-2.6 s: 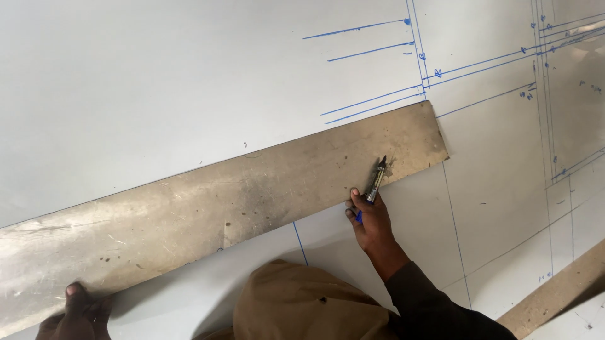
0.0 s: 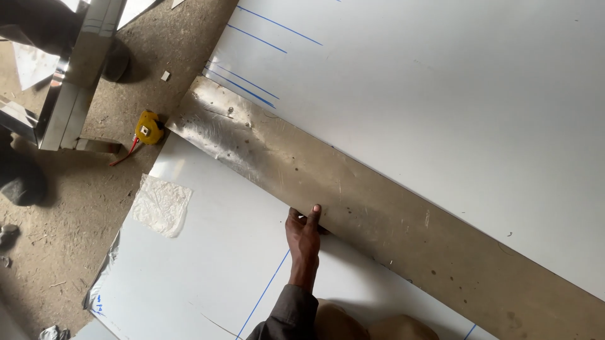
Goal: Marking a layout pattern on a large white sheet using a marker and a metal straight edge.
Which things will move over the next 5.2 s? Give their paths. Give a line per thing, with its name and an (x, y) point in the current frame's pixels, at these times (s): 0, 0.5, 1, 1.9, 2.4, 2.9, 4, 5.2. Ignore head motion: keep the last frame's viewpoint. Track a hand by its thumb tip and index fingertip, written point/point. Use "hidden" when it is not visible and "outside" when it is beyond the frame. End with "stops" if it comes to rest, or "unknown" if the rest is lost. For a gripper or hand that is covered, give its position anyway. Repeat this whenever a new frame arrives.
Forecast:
long metal straight edge: (430, 253) (431, 252) (422, 244) (382, 224) (396, 225) (392, 225) (385, 225) (395, 229)
left hand: (318, 204)/(313, 207) (321, 205)/(314, 214) (319, 202)/(312, 217) (275, 180)/(279, 194) (295, 190)/(290, 204) (292, 190)/(289, 213) (281, 192)/(279, 205) (313, 216)/(307, 207)

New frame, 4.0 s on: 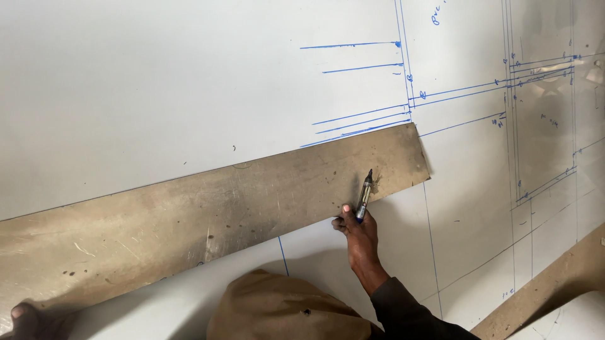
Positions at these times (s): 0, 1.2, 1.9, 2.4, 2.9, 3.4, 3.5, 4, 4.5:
long metal straight edge: (161, 230) (165, 229) (126, 249) (81, 262) (22, 299) (46, 292) (48, 287) (137, 248) (138, 229)
blue-capped marker: (365, 195) (363, 200) (331, 167) outside outside outside outside outside (373, 135)
left hand: (26, 306)/(41, 319) (66, 306)/(48, 306) (22, 312)/(33, 339) (1, 322)/(23, 339) outside outside/(18, 339) outside/(19, 339) (42, 304)/(60, 319) (43, 287)/(54, 304)
right hand: (346, 206)/(345, 212) (348, 208)/(348, 207) (317, 165)/(314, 170) outside outside outside outside outside (358, 152)/(365, 160)

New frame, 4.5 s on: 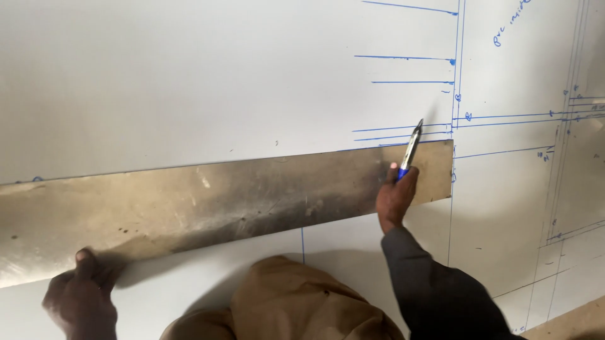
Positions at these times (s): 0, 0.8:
long metal straight edge: (180, 209) (169, 225)
blue-capped marker: (411, 149) (384, 154)
left hand: (88, 248)/(95, 265) (67, 270)/(79, 282)
right hand: (394, 164)/(398, 172) (379, 170)/(382, 179)

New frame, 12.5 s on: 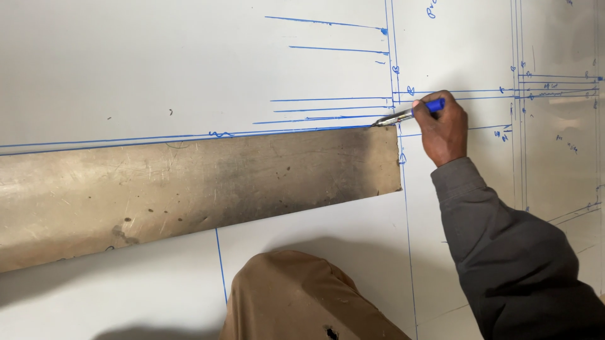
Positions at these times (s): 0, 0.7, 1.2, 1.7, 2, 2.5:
long metal straight edge: hidden hidden (60, 204) outside outside outside
blue-capped marker: (408, 114) (425, 115) (358, 99) outside outside outside
right hand: (420, 101)/(425, 103) (430, 106)/(439, 103) (367, 88)/(376, 91) outside outside outside

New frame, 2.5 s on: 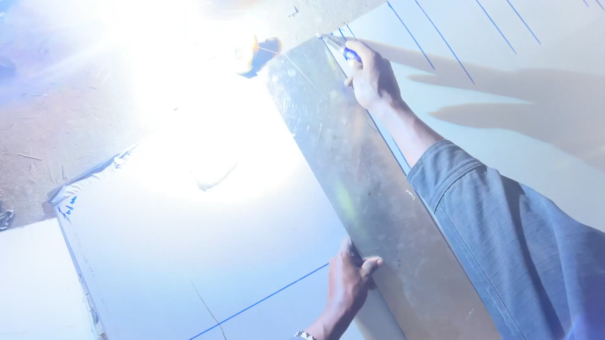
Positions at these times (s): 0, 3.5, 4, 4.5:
long metal straight edge: (388, 227) (419, 308) outside outside
blue-capped marker: (342, 49) hidden hidden outside
left hand: (378, 261)/(367, 249) (373, 274)/(367, 265) outside/(386, 319) outside

